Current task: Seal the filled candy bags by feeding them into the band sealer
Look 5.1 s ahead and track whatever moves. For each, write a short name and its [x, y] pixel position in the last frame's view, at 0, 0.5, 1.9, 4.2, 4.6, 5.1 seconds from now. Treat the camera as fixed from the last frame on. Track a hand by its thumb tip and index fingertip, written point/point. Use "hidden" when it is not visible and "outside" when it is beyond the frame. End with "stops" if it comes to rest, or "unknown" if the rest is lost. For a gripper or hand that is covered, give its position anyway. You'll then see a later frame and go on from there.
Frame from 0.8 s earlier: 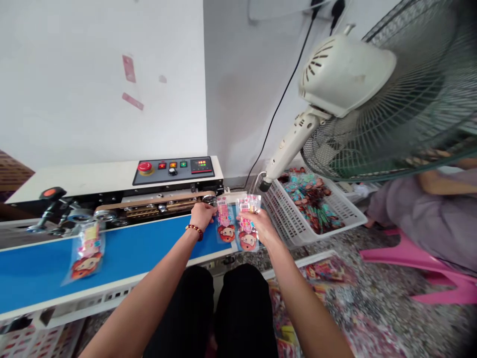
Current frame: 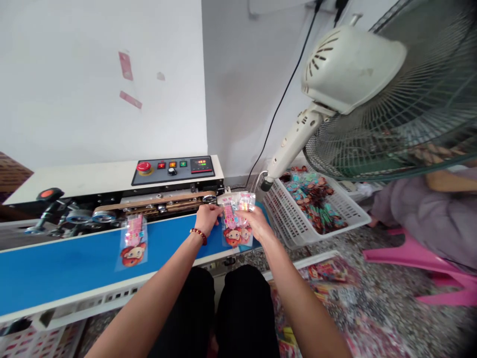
candy bag with cartoon girl: [230, 225] [192, 229] hidden hidden hidden hidden
stack of pink candy bags: [244, 219] [235, 222] [232, 223] hidden hidden hidden
stack of pink candy bags: hidden hidden hidden [335, 268] [322, 262] [258, 226]
left hand: [221, 208]/[221, 214] [183, 213]/[181, 217] [228, 207]/[227, 212] unknown
right hand: [234, 211]/[237, 210] [229, 212]/[231, 210] [232, 216]/[236, 209] [333, 263]/[339, 265] [331, 260]/[335, 251] [272, 225]/[267, 208]

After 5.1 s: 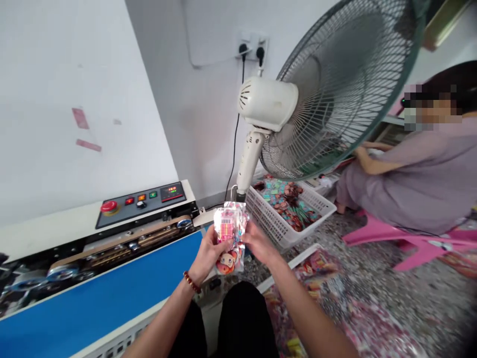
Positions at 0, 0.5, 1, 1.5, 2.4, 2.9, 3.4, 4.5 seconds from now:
candy bag with cartoon girl: hidden hidden hidden [206, 241] [108, 289] [108, 289] hidden hidden
candy bag with cartoon girl: hidden hidden hidden hidden hidden [211, 245] [213, 245] [99, 293]
left hand: [234, 241]/[228, 229] [219, 236]/[214, 229] [212, 230]/[212, 236] [200, 230]/[199, 237] [208, 226]/[208, 232] [202, 230]/[201, 235] [203, 229]/[203, 235] [204, 232]/[206, 234]
right hand: [239, 234]/[236, 220] [219, 233]/[222, 227] [218, 233]/[220, 225] [218, 230]/[220, 225] [211, 230]/[214, 224] [213, 228]/[215, 222] [217, 229]/[218, 224] [220, 225]/[223, 220]

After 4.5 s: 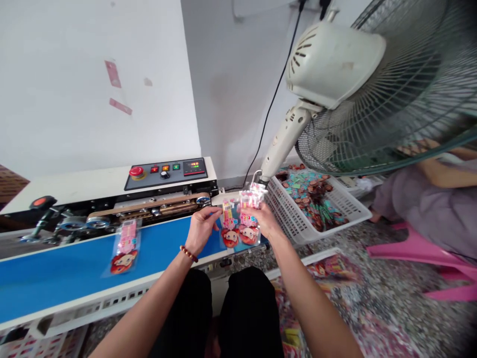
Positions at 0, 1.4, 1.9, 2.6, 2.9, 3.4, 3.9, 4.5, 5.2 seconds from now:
stack of pink candy bags: [250, 217] [255, 218] [266, 222] [273, 231] [279, 232] [275, 234] [250, 227] [239, 217] [239, 221]
candy bag with cartoon girl: [229, 226] [221, 211] [237, 207] [251, 204] [256, 214] [234, 220] [195, 228] [107, 251] [107, 251]
candy bag with cartoon girl: hidden hidden hidden hidden hidden hidden hidden [233, 228] [197, 228]
left hand: [222, 212]/[224, 214] [213, 205]/[217, 204] [227, 199]/[230, 199] [232, 190]/[234, 192] [240, 200]/[238, 201] [224, 207]/[221, 212] [185, 216]/[185, 220] [226, 208]/[223, 212] [187, 214]/[182, 214]
right hand: [241, 209]/[243, 204] [247, 211]/[249, 206] [259, 213]/[262, 209] [267, 219]/[267, 215] [272, 221]/[273, 217] [267, 224]/[269, 221] [242, 219]/[244, 215] [229, 212]/[229, 209] [232, 212]/[234, 209]

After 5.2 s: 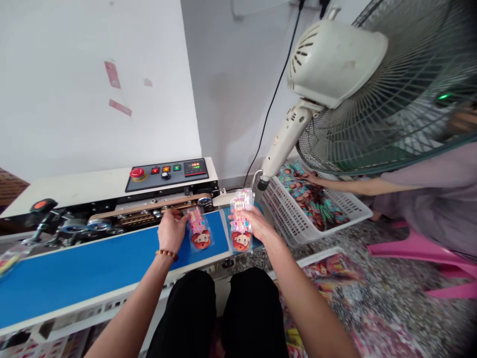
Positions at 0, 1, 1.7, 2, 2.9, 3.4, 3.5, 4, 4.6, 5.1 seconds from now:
stack of pink candy bags: [241, 222] [262, 214] [243, 216] [245, 217] [251, 219] [240, 218] [242, 218] [250, 216] [242, 218] [247, 217]
candy bag with cartoon girl: [198, 230] [44, 271] hidden hidden hidden hidden hidden hidden hidden hidden
candy bag with cartoon girl: hidden [234, 221] [185, 236] [195, 239] [202, 230] [126, 247] [126, 247] [126, 247] hidden hidden
candy bag with cartoon girl: hidden hidden hidden hidden hidden hidden hidden [235, 225] [201, 229] [108, 257]
left hand: [188, 216]/[183, 216] [227, 206]/[228, 209] [182, 218]/[184, 222] [193, 221]/[192, 224] [191, 215]/[193, 220] [230, 209]/[232, 211] [234, 206]/[234, 210] [231, 208]/[227, 212] [191, 214]/[190, 218] [227, 205]/[228, 208]
right hand: [234, 214]/[235, 210] [252, 209]/[255, 204] [236, 210]/[237, 206] [239, 209]/[240, 206] [244, 212]/[246, 206] [230, 211]/[232, 206] [232, 210]/[233, 207] [240, 209]/[240, 207] [235, 212]/[235, 208] [238, 209]/[238, 206]

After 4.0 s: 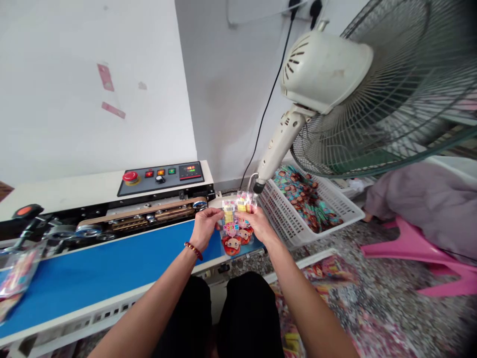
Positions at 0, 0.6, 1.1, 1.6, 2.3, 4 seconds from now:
stack of pink candy bags: [245, 219] [237, 221] [242, 220] [253, 218] [260, 218] [232, 226]
candy bag with cartoon girl: [230, 229] [196, 233] [97, 264] [97, 264] hidden hidden
left hand: [226, 212]/[222, 215] [186, 218]/[185, 222] [223, 208]/[224, 211] [225, 205]/[224, 207] [225, 211]/[221, 217] unknown
right hand: [235, 212]/[236, 210] [230, 215]/[231, 211] [233, 212]/[233, 209] [249, 206]/[247, 206] [254, 207]/[253, 206] [228, 213]/[225, 212]

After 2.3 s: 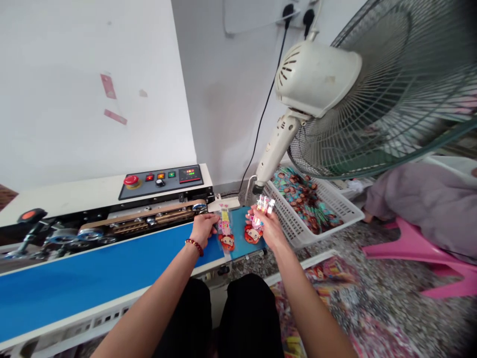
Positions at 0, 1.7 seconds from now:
stack of pink candy bags: [258, 220] [230, 227]
right hand: [251, 209]/[251, 208] [226, 215]/[224, 214]

